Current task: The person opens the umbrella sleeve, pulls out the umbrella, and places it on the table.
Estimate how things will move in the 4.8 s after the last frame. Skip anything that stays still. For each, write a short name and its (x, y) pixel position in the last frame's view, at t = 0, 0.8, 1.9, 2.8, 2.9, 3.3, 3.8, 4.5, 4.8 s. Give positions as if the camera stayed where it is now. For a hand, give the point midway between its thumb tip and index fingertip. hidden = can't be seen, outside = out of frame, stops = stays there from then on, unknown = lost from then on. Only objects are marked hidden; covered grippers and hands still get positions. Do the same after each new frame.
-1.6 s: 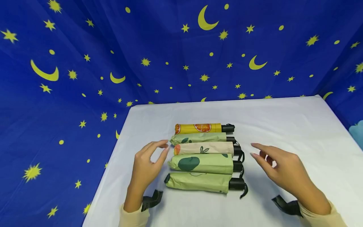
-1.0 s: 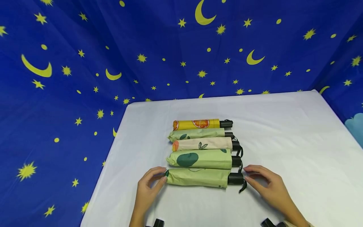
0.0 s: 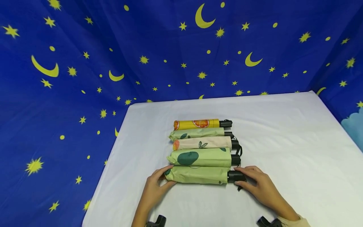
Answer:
green sleeve with cut avocado print: (197, 175) (197, 176) (195, 177) (195, 176) (195, 176) (195, 176) (189, 175) (187, 175) (184, 175)
black umbrella with green striped tip: (235, 177) (246, 178) (249, 179) (252, 177) (253, 177) (256, 179) (257, 178) (261, 180) (262, 180)
left hand: (174, 174) (170, 172) (171, 177) (163, 174) (163, 174) (161, 175) (155, 174) (152, 175) (149, 174)
right hand: (235, 175) (238, 176) (242, 177) (251, 175) (252, 175) (258, 176) (264, 175) (276, 178) (282, 178)

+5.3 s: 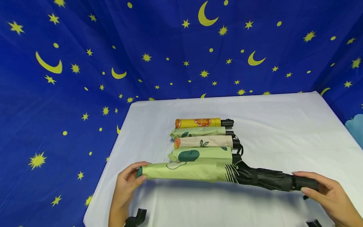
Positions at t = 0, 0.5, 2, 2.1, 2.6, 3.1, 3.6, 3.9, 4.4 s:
green sleeve with cut avocado print: (178, 172) (179, 174) (188, 178) stops
black umbrella with green striped tip: (267, 179) (274, 183) (259, 176) stops
black umbrella with yellow patterned tip: (237, 158) (237, 158) (237, 158) (237, 158) (237, 157) (237, 157) (239, 155) (243, 150) (247, 152)
left hand: (145, 171) (148, 174) (170, 157) (173, 155) (177, 155) (179, 155) (177, 154) (175, 149) (172, 150)
right hand: (295, 179) (307, 185) (266, 155) (251, 153) (231, 158) (232, 159) (234, 155) (238, 149) (240, 151)

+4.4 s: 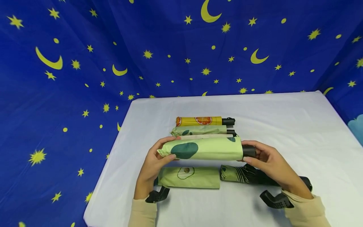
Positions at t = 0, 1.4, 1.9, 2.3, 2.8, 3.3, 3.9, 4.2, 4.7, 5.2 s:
green sleeve with dark avocado print: (201, 149) (196, 156) (197, 157) (196, 157) (195, 158) (194, 158) (194, 159) (193, 159) (189, 156) (184, 154)
black umbrella with yellow patterned tip: (249, 151) (251, 158) (255, 159) (256, 159) (259, 160) (262, 160) (266, 161) (267, 161) stops
left hand: (173, 148) (167, 157) (166, 157) (163, 158) (162, 159) (160, 157) (158, 158) (157, 159) (154, 154) (150, 152)
right hand: (242, 150) (248, 156) (255, 157) (259, 157) (266, 158) (274, 159) (281, 160) (284, 160) (290, 161) (297, 161)

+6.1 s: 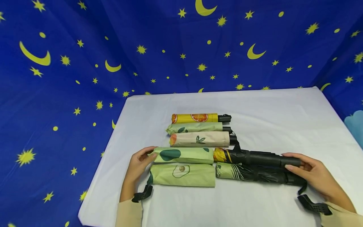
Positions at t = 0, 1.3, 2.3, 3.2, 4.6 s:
green sleeve with dark avocado print: (183, 155) (182, 170) stops
black umbrella with yellow patterned tip: (257, 159) (249, 173) stops
cream sleeve with peach print: (200, 139) (199, 139) (200, 142) (197, 152) (193, 156)
black umbrella with yellow band tip: (233, 139) (234, 140) (237, 143) (247, 152) (252, 153)
left hand: (154, 152) (174, 139) (174, 139) (170, 149) (166, 155)
right hand: (284, 159) (234, 140) (233, 142) (240, 149) (250, 150)

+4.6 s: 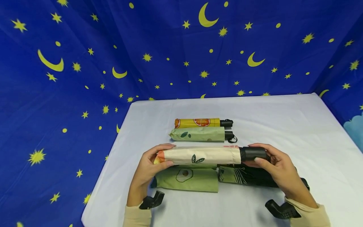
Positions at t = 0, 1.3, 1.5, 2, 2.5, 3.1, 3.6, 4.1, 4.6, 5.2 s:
cream sleeve with peach print: (197, 156) (192, 153) (194, 152) (195, 153) (194, 153) (191, 154) (190, 153) (186, 152) (181, 150) (185, 144)
black umbrella with yellow band tip: (254, 154) (256, 152) (260, 152) (262, 153) (259, 152) (264, 154) (268, 154) (268, 151) (266, 149) (252, 144)
left hand: (170, 156) (158, 152) (156, 152) (154, 153) (158, 153) (157, 155) (155, 153) (153, 152) (147, 150) (157, 141)
right hand: (252, 152) (269, 149) (272, 149) (276, 149) (276, 149) (283, 150) (287, 151) (289, 150) (296, 147) (282, 142)

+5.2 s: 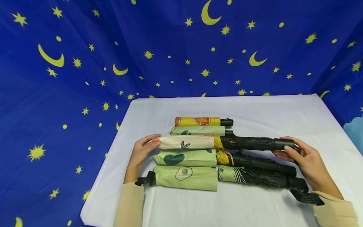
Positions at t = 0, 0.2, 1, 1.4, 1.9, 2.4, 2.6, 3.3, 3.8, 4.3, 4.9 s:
black umbrella with yellow band tip: (255, 144) (251, 143) (233, 139) stops
green sleeve with leaf print: (197, 131) (197, 131) (197, 131) (197, 131) (196, 126) (199, 116) (194, 119) (196, 122) (196, 120) (198, 120) (200, 120)
black folding umbrella with wrist loop: (229, 132) (229, 132) (229, 132) (229, 132) (229, 125) (246, 116) (240, 118) (242, 122) (244, 122) (246, 121) (252, 119)
left hand: (157, 139) (160, 141) (162, 125) (175, 126) (174, 126) (166, 113) (164, 112) (170, 118) stops
right hand: (283, 142) (279, 144) (268, 131) (231, 132) (231, 124) (247, 111) (241, 114) (239, 120) (241, 120) (242, 121) (252, 116)

